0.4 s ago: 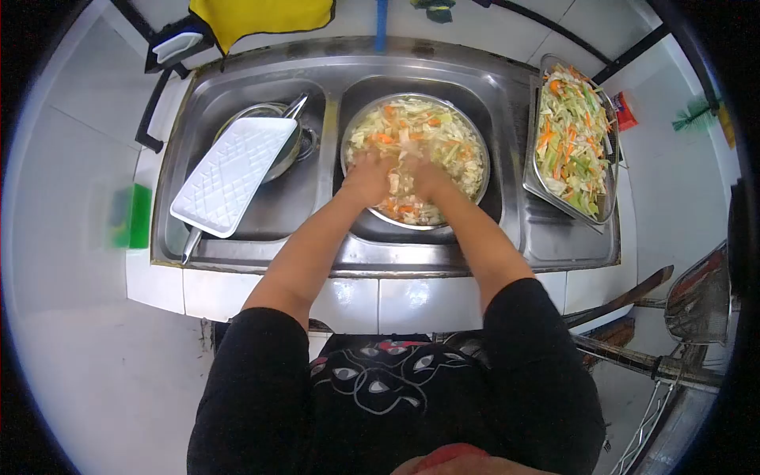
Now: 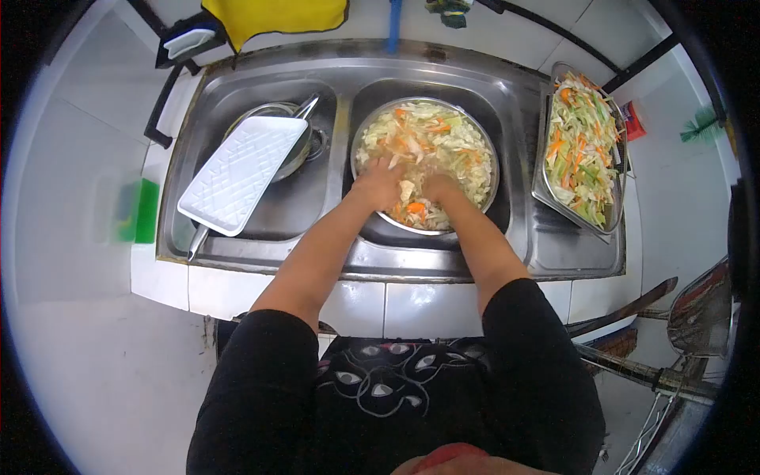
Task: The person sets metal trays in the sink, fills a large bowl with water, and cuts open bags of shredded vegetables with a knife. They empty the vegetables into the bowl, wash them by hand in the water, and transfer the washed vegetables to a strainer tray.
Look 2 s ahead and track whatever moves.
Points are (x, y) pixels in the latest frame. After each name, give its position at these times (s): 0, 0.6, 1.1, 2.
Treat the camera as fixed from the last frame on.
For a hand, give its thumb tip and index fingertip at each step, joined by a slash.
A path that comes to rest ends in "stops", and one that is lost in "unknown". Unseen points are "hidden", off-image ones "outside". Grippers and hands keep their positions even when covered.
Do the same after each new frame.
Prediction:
handful of shredded vegetables: hidden (458, 126) (469, 138) (609, 140)
right hand: (427, 188)/(424, 177) (448, 153)/(450, 126) (460, 158)/(466, 131) (600, 144)/(605, 132)

